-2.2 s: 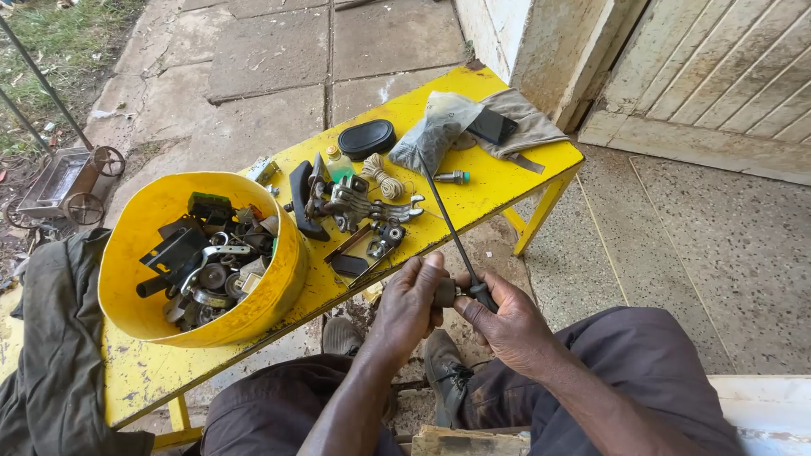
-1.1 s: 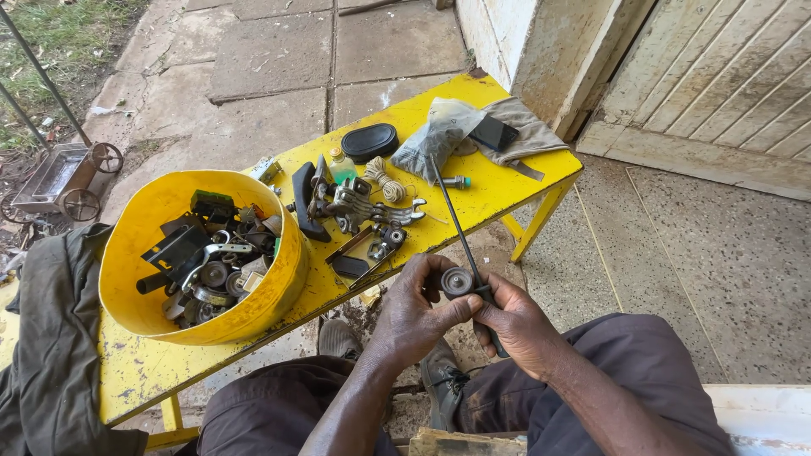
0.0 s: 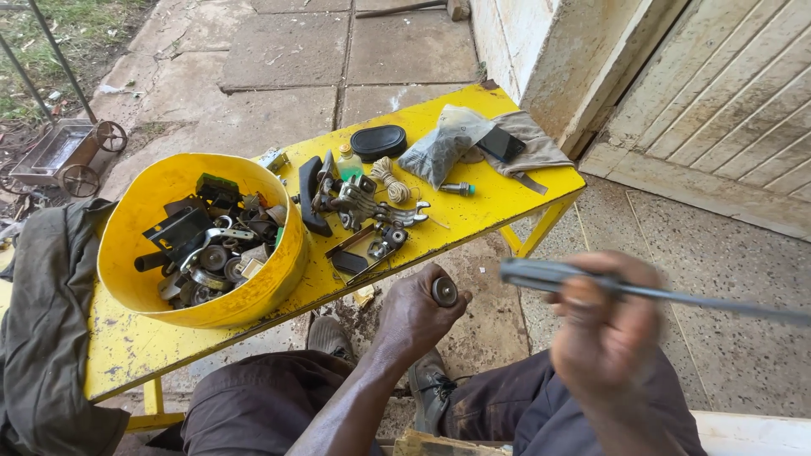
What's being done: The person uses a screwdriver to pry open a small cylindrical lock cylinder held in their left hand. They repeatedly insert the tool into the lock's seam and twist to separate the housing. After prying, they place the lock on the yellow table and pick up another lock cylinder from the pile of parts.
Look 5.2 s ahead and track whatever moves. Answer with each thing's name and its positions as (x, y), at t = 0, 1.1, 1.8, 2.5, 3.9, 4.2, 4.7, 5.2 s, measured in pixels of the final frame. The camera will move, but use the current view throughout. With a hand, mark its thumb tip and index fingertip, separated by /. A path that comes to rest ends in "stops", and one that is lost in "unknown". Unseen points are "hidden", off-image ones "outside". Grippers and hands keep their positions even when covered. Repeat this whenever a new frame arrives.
long screwdriver with dark grey handle: (659, 294) (617, 259) (533, 247) (479, 268) (472, 300) (472, 304) (496, 288) (479, 310)
small round metal lock cylinder: (444, 291) (430, 288) (423, 270) (383, 245) (358, 242) (356, 245) (359, 243) (351, 248)
left hand: (472, 297)/(451, 296) (469, 295)/(450, 298) (405, 247)/(442, 271) (367, 229)/(402, 233) (334, 215)/(381, 232) (334, 213)/(380, 235) (326, 217)/(367, 226) (323, 216)/(365, 235)
right hand: (581, 287)/(580, 268) (527, 271)/(531, 263) (497, 279)/(494, 299) (486, 314)/(482, 294) (522, 327)/(502, 309) (521, 338)/(504, 319) (540, 330)/(531, 312) (523, 338)/(515, 325)

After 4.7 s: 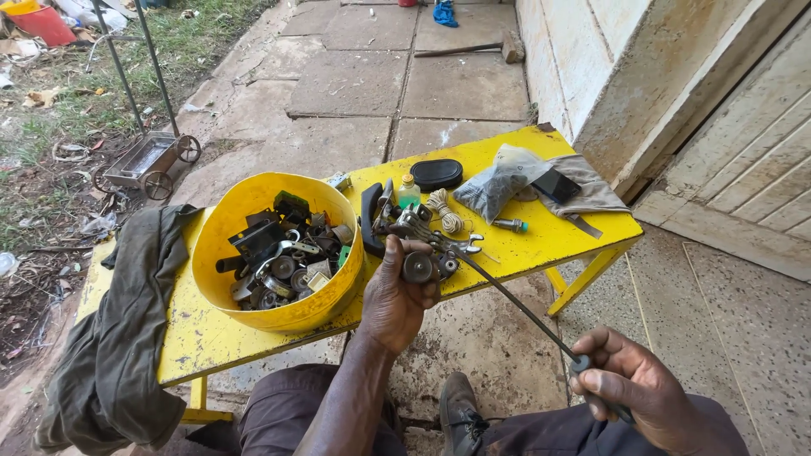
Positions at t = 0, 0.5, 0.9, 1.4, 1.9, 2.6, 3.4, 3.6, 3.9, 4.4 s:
long screwdriver with dark grey handle: (542, 327) (524, 347) (524, 350) (522, 348) (514, 357) (511, 356) (519, 351) (517, 349) (521, 348) (528, 350)
small round metal lock cylinder: (417, 267) (408, 271) (410, 275) (410, 277) (403, 277) (406, 274) (410, 273) stops
right hand: (588, 376)/(578, 355) (569, 382)/(560, 367) (569, 383)/(558, 367) (564, 377)/(548, 369) (559, 374)/(535, 372) (546, 371)/(525, 364) (560, 385)/(543, 369) (558, 384)/(543, 369) (556, 385)/(545, 366) (559, 386)/(550, 366)

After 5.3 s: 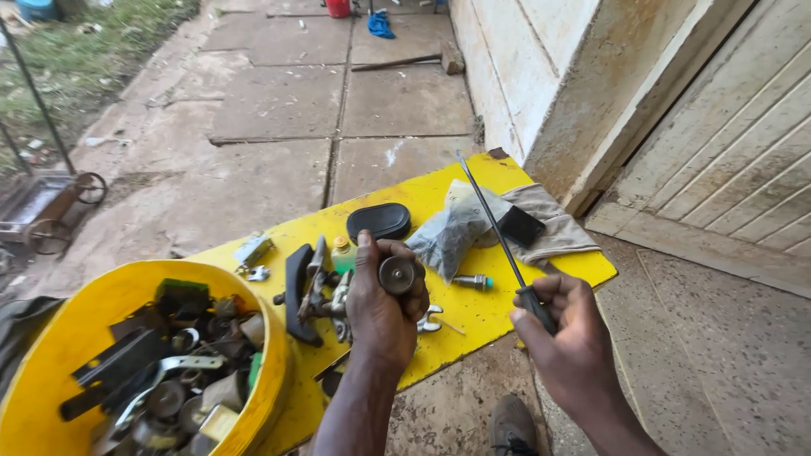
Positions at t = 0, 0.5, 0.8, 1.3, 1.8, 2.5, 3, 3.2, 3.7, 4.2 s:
long screwdriver with dark grey handle: (509, 257) (567, 206) (635, 278) (595, 349) (564, 421) (576, 412) (597, 378) (591, 385) (571, 399) (570, 384)
small round metal lock cylinder: (397, 275) (425, 288) (422, 306) (422, 309) (421, 315) (424, 325) (424, 332) (418, 326) (415, 317) (424, 306)
left hand: (365, 235)/(405, 258) (394, 252)/(437, 273) (396, 266)/(435, 292) (399, 270)/(432, 296) (404, 275)/(434, 297) (414, 279)/(440, 310) (416, 286)/(444, 319) (406, 282)/(440, 314) (393, 279)/(431, 300) (410, 289)/(424, 281)
right hand: (517, 314)/(537, 288) (602, 267)/(625, 250) (724, 316)/(727, 292) (704, 374)/(694, 338) (526, 423)/(517, 405) (543, 397)/(515, 381) (569, 364)/(529, 358) (560, 368)/(522, 359) (545, 379)/(512, 358) (557, 358)/(509, 352)

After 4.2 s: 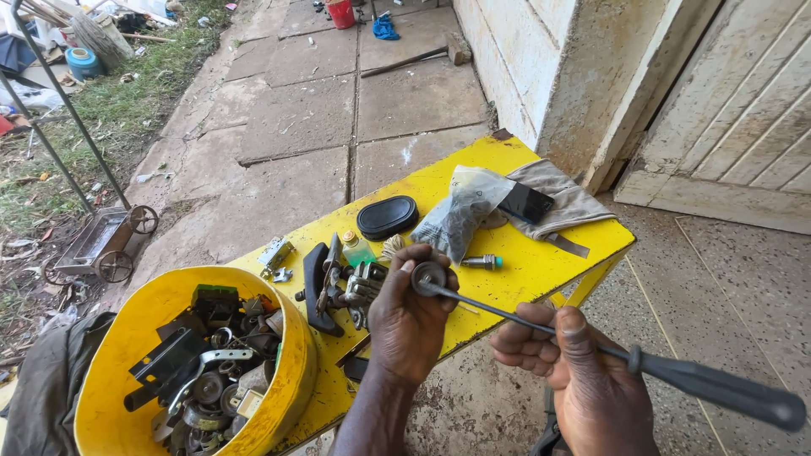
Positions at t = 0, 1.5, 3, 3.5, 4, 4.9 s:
long screwdriver with dark grey handle: (589, 343) (652, 302) (618, 374) (616, 348) (643, 302) (667, 269)
small round metal lock cylinder: (428, 279) (470, 336) (435, 288) (453, 293) (464, 316) (494, 334)
left hand: (412, 262)/(426, 253) (497, 366)/(496, 340) (475, 291)/(456, 286) (487, 290)/(464, 295) (500, 321)/(485, 319) (524, 351)/(508, 337)
right hand: (572, 316)/(523, 317) (594, 323)/(569, 320) (544, 346)/(525, 326) (545, 324)/(533, 306) (575, 300)/(549, 300) (614, 279)/(586, 297)

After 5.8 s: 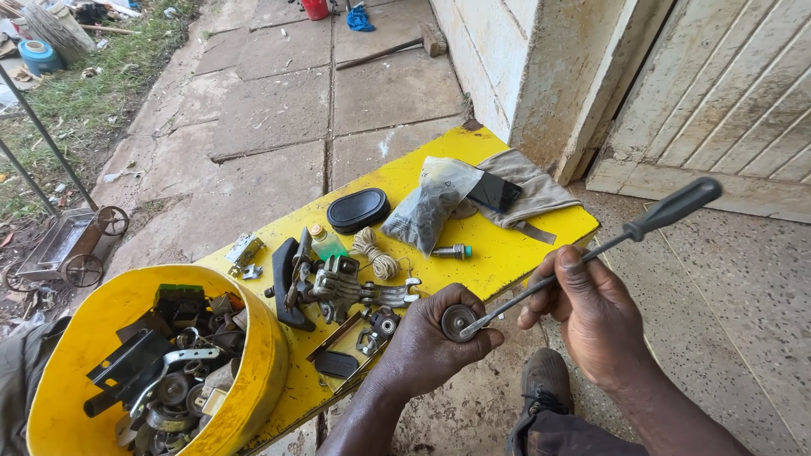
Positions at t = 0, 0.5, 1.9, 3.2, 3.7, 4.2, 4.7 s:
long screwdriver with dark grey handle: (596, 252) (611, 250) (610, 255) (619, 252) (657, 248) (637, 269) (682, 277)
small round metal lock cylinder: (459, 323) (464, 324) (455, 318) (479, 336) (464, 321) (472, 322) (464, 310)
left hand: (503, 340)/(479, 325) (503, 339)/(480, 327) (492, 351)/(469, 327) (512, 367)/(496, 343) (503, 351)/(484, 329) (508, 350)/(485, 326) (500, 331)/(482, 308)
right hand: (567, 259)/(537, 276) (562, 260)/(545, 280) (566, 279)/(558, 320) (579, 259)/(562, 291) (623, 246)/(592, 279) (588, 275)/(562, 306) (605, 277)/(579, 297)

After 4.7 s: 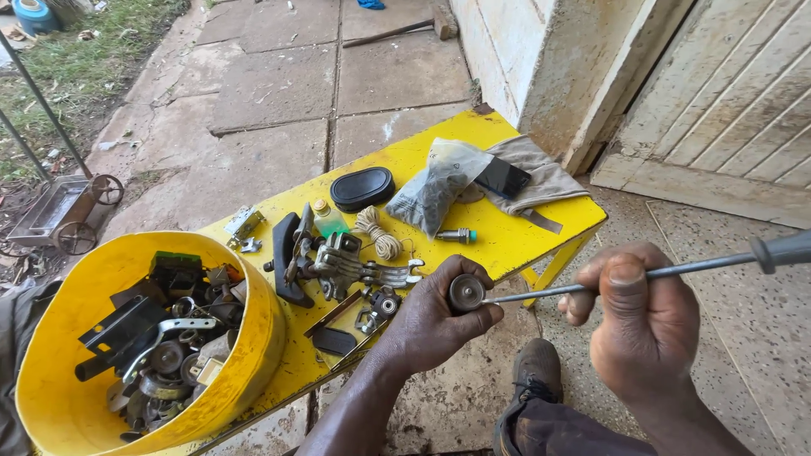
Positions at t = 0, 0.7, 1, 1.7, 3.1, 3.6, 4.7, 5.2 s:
long screwdriver with dark grey handle: (697, 266) (641, 266) (634, 255) (633, 328) (605, 305) (600, 308) (642, 280) (618, 235)
small round metal lock cylinder: (466, 293) (462, 300) (459, 300) (432, 283) (460, 299) (452, 291) (468, 305) (467, 307)
left hand: (502, 314)/(485, 291) (498, 315)/(486, 299) (499, 318)/(486, 296) (488, 301)/(462, 286) (468, 317)/(464, 306) (465, 309)/(463, 302) (483, 316)/(475, 308) (475, 299)/(464, 300)
right hand: (617, 263)/(588, 283) (560, 272)/(533, 288) (565, 258)/(539, 278) (552, 307)/(510, 311) (518, 295)/(516, 287) (503, 302)/(498, 289) (482, 299)/(480, 288) (486, 300)/(492, 301)

